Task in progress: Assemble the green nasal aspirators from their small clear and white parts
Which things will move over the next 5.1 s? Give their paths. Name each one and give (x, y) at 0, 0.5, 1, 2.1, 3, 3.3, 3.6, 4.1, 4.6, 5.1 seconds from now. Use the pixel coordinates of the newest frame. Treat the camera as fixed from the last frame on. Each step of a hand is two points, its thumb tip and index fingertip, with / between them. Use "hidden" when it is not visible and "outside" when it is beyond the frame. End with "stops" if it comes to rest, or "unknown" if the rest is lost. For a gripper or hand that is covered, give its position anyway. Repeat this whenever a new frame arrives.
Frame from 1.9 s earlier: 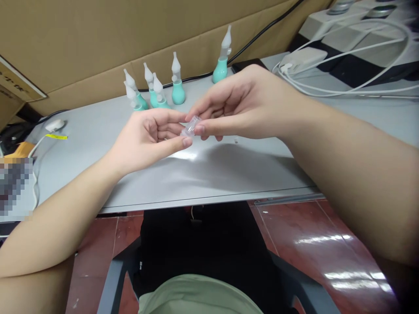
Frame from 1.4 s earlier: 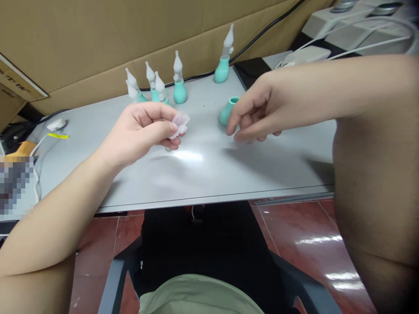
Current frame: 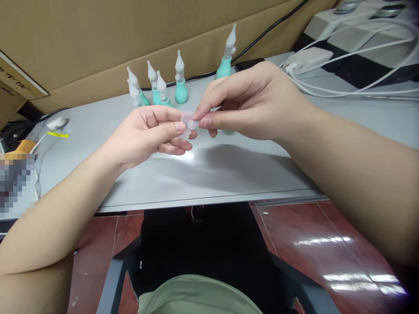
clear plastic connector tube: (188, 125) (187, 124) (186, 125) (186, 127) (184, 128) (183, 129) (183, 131) stops
left hand: (194, 123)/(192, 125) (195, 119)/(190, 127) (201, 120)/(190, 127) (195, 121)/(194, 131) (194, 112)/(189, 135) (192, 119)/(185, 137) (183, 109)/(181, 139) (223, 77)/(219, 114) (191, 114)/(178, 141) (188, 117)/(179, 141)
right hand: (187, 128)/(198, 127) (178, 129)/(191, 118) (181, 136)/(195, 119) (181, 127)/(185, 124) (183, 133)/(190, 124) (183, 132)/(192, 127) (183, 130)/(195, 129) (180, 141)/(195, 133) (180, 140)/(194, 127) (184, 140)/(196, 132)

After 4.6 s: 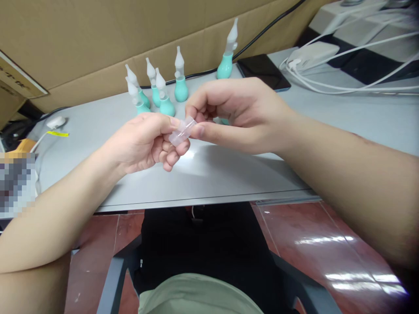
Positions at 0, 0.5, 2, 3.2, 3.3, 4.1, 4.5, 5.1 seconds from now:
clear plastic connector tube: (183, 132) (181, 131) (166, 109) (179, 114) (180, 114) (189, 115) (193, 106) (201, 100)
green aspirator bulb: (224, 121) (224, 121) (224, 121) (192, 138) (191, 138) (191, 142) (191, 142) (184, 130)
left hand: (190, 112)/(177, 140) (186, 115)/(177, 140) (177, 91)/(173, 111) (193, 112)/(188, 123) (194, 113)/(188, 126) (200, 108)/(189, 92) (200, 132)/(192, 106) (187, 136)/(194, 134)
right hand: (178, 139)/(192, 126) (182, 139)/(194, 131) (221, 95)/(210, 88) (183, 146)/(169, 106) (184, 149)/(167, 111) (177, 129)/(184, 116) (184, 121)/(198, 107) (194, 119)/(198, 93)

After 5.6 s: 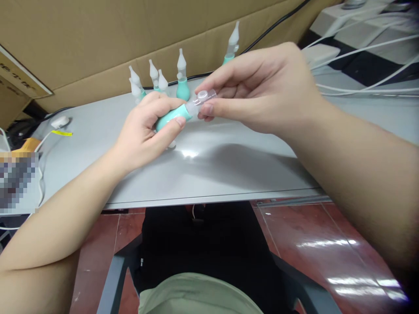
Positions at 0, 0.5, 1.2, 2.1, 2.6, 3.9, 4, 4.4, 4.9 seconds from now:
clear plastic connector tube: (200, 102) (198, 110) (195, 112) (197, 117) (194, 114) (177, 107) (175, 105) (180, 108) (181, 110)
green aspirator bulb: (172, 120) (172, 122) (170, 121) (171, 125) (171, 123) (161, 118) (160, 114) (161, 120) (163, 122)
white nozzle tip: (172, 145) (172, 145) (172, 145) (172, 145) (172, 145) (183, 141) (187, 133) (196, 101) (193, 105)
left hand: (201, 120)/(190, 114) (192, 120)/(190, 116) (204, 119)/(189, 115) (206, 130)/(198, 116) (205, 125)/(196, 112) (186, 121)/(171, 116) (183, 112)/(170, 118) (190, 117)/(175, 121) (195, 122)/(179, 123)
right hand: (192, 115)/(198, 103) (190, 123)/(195, 110) (188, 126)/(196, 113) (188, 137)/(195, 117) (189, 134)/(195, 116) (179, 149)/(187, 141) (180, 141)/(189, 131) (180, 97)/(204, 97) (179, 108)/(196, 101)

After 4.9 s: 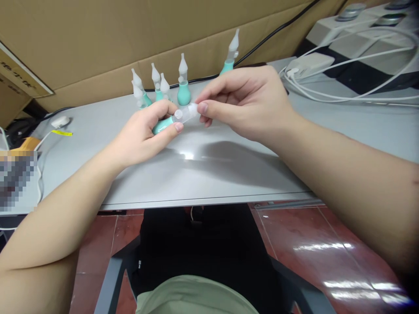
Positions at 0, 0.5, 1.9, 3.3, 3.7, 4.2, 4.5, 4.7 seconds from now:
clear plastic connector tube: (182, 114) (184, 117) (187, 114) (183, 87) stops
green aspirator bulb: (164, 126) (165, 126) (170, 126) (189, 104) stops
white nozzle tip: (193, 110) (194, 114) (200, 108) (186, 74) stops
green aspirator bulb: hidden hidden (144, 113) (144, 113) (143, 118) (142, 118) (135, 116) (131, 117)
clear plastic connector tube: (140, 102) (140, 102) (140, 102) (140, 102) (139, 105) (137, 101) (129, 94) (128, 90)
white nozzle tip: (137, 92) (137, 92) (137, 92) (137, 92) (135, 92) (132, 88) (123, 78) (124, 72)
left hand: (195, 126)/(179, 126) (190, 123)/(179, 125) (192, 122)/(183, 125) (149, 106)/(139, 101) (146, 118)/(143, 109) (150, 111)/(142, 108) (153, 101)/(134, 101) (149, 97)/(136, 98)
right hand: (180, 113)/(197, 106) (189, 119)/(194, 117) (168, 126)/(181, 118) (177, 93)/(189, 79) (184, 103)/(192, 74) (198, 104)/(195, 65) (201, 99)/(197, 56) (195, 89)/(201, 50)

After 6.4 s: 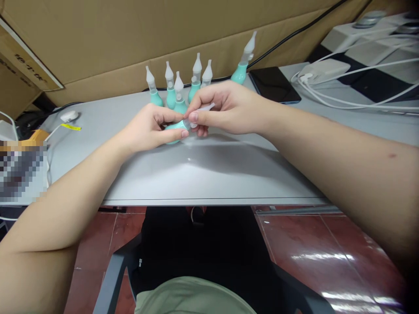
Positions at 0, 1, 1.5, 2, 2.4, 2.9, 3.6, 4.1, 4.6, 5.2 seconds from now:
white nozzle tip: (205, 110) (209, 111) (209, 113) (210, 113) (211, 114) (211, 112) (213, 104) (210, 109) (207, 111) (209, 103)
right hand: (179, 125)/(190, 122) (179, 124)/(192, 124) (179, 125)/(191, 126) (180, 128)/(190, 128) (186, 130)/(190, 130) (183, 127)/(190, 126) (179, 113)/(195, 113) (179, 120)/(194, 119) (178, 120)/(192, 123) (178, 103)/(195, 110)

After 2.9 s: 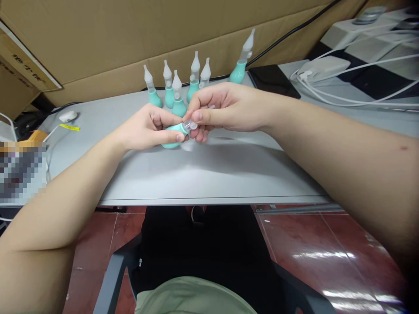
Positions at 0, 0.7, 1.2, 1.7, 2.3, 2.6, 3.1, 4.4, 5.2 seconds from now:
green aspirator bulb: (174, 136) (173, 129) (174, 129) (172, 128) (176, 135) stops
clear plastic connector tube: (191, 126) (194, 119) (193, 125) (192, 128) (190, 118) (185, 119) (181, 118) hidden (172, 130)
white nozzle tip: (209, 109) (211, 101) (208, 107) (205, 109) (207, 101) (203, 102) (194, 110) (194, 120) (195, 122)
left hand: (197, 144)/(187, 139) (192, 137)/(180, 126) (188, 135)/(178, 122) (176, 132)/(179, 121) (198, 143)/(191, 108) (198, 133)/(188, 102) (197, 133)/(187, 120) unknown
right hand: (180, 125)/(188, 124) (176, 111)/(193, 111) (177, 118)/(192, 117) (176, 118)/(190, 121) (174, 100)/(193, 107) (175, 106)/(192, 105) (181, 106)/(192, 107) (173, 129)/(194, 116) (182, 143)/(190, 127)

